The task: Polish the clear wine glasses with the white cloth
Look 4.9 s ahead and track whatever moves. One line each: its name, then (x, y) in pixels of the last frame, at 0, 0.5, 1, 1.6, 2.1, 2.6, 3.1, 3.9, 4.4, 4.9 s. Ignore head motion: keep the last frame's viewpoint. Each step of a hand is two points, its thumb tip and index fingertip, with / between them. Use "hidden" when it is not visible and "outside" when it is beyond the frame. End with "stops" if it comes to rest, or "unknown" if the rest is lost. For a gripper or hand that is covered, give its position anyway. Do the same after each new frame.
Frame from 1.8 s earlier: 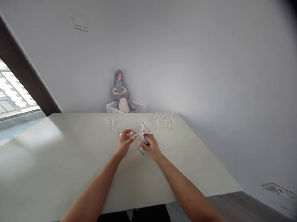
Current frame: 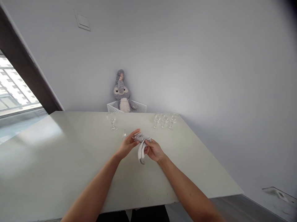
white cloth: (142, 149) (140, 148) (140, 148) (146, 145) (147, 132) (148, 135) (142, 138) (140, 146) (125, 161) (127, 161)
clear wine glass: (137, 137) (137, 136) (137, 138) (139, 140) (133, 131) (145, 142) (144, 134) (134, 139) (117, 131) (145, 142)
left hand: (139, 141)/(140, 132) (139, 139)/(141, 133) (136, 137)/(137, 134) (136, 141)/(139, 137) (129, 139)/(128, 138) (140, 145)/(140, 139) (139, 144)/(141, 136) (137, 136)/(134, 131) (125, 132)/(111, 125) (147, 149)/(141, 134)
right hand: (144, 141)/(140, 141) (142, 143)/(140, 142) (141, 141)/(140, 142) (146, 147)/(143, 146) (143, 145)/(140, 136) (152, 133)/(148, 134) (145, 139)/(141, 137) (140, 146)/(137, 142) (130, 166)/(126, 155) (143, 144)/(141, 143)

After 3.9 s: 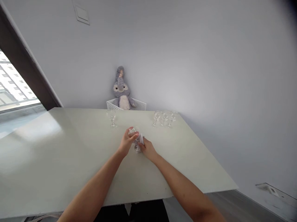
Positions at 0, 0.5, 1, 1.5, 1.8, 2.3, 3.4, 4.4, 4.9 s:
white cloth: (139, 142) (125, 157) (127, 157) (127, 157) (127, 157) (122, 158) (142, 143) (139, 146) (139, 147)
clear wine glass: (134, 136) (117, 128) (144, 139) (158, 123) stops
clear wine glass: (112, 118) (112, 118) (112, 118) (112, 118) (112, 118) (112, 118) (120, 118) (135, 134) (136, 135)
left hand: (137, 133)/(134, 128) (125, 129)/(111, 121) (147, 146)/(141, 131) (131, 132)/(129, 128) (118, 129)/(118, 128) (105, 126)/(107, 124) (113, 117)/(116, 117) (137, 136)/(137, 128) (137, 136)/(139, 131)
right hand: (140, 143)/(137, 139) (129, 162)/(126, 151) (143, 141)/(141, 140) (158, 128)/(158, 130) (160, 131)/(161, 129) (126, 152)/(125, 152) (150, 132)/(146, 133) (144, 135)/(140, 138) (140, 138)/(138, 141)

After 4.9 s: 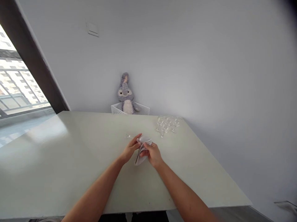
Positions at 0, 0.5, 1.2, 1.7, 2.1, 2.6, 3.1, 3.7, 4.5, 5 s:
white cloth: (142, 152) (141, 153) (140, 154) (140, 155) (141, 154) (148, 149) (146, 152) (138, 142) (146, 141) (139, 146)
left hand: (140, 142)/(142, 136) (141, 143)/(141, 136) (138, 140)/(140, 137) (140, 142)/(141, 137) (141, 144)/(141, 135) (137, 142)/(140, 137) (139, 147)/(140, 142) (132, 143)/(133, 142) (140, 144)/(139, 136) (142, 143)/(138, 136)
right hand: (143, 144)/(141, 146) (145, 142)/(143, 144) (141, 146)/(140, 147) (142, 145)/(140, 147) (146, 142)/(143, 145) (147, 140)/(147, 142) (147, 151)/(145, 149) (142, 148)/(140, 141) (150, 139)/(143, 138) (141, 146)/(140, 147)

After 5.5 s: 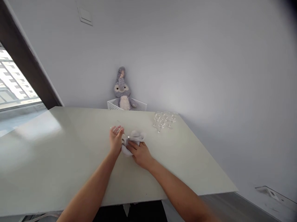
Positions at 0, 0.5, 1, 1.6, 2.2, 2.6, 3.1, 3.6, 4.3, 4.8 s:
white cloth: (131, 143) (127, 156) (127, 156) (127, 156) (124, 164) (132, 166) (143, 173) (144, 137) (119, 116) (34, 137)
clear wine glass: (118, 133) (139, 142) (176, 132) (170, 122) (166, 124) stops
left hand: (123, 128)/(117, 126) (143, 146)/(137, 133) (133, 135)/(129, 128) (133, 135)/(130, 130) (134, 138)/(135, 136) (124, 142)/(126, 142) (135, 156)/(139, 143) (150, 146)/(148, 137) (125, 124)/(124, 119) (53, 134)/(49, 132)
right hand: (131, 155)/(127, 147) (138, 144)/(137, 142) (168, 135)/(166, 138) (166, 128)/(166, 131) (143, 155)/(140, 145) (150, 144)/(149, 144) (152, 164)/(149, 160) (158, 154)/(156, 156) stops

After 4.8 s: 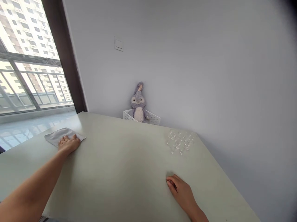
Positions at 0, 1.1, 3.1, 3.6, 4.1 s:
white cloth: (64, 138) (108, 173) (164, 189) stops
clear wine glass: (172, 144) (172, 144) (146, 140) (103, 132) (96, 134)
left hand: (78, 137)/(75, 134) (114, 195)/(115, 178) (149, 146)/(146, 141) (107, 138)/(107, 135) (122, 147)/(118, 139)
right hand: (170, 182)/(167, 182) (186, 177)/(183, 174) (161, 153)/(161, 148) (160, 152)/(160, 148) (166, 146)/(167, 142)

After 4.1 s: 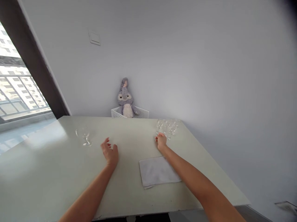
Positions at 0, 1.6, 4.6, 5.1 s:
clear wine glass: (170, 131) (170, 131) (112, 136) (112, 137)
clear wine glass: (160, 127) (123, 123) (95, 129) (95, 129)
clear wine glass: (166, 127) hidden (115, 128) (115, 128)
clear wine glass: (175, 127) (175, 127) hidden (159, 127)
left hand: (114, 144)/(109, 137) (129, 134)/(128, 131) (116, 149)/(117, 147) (118, 150)/(120, 148)

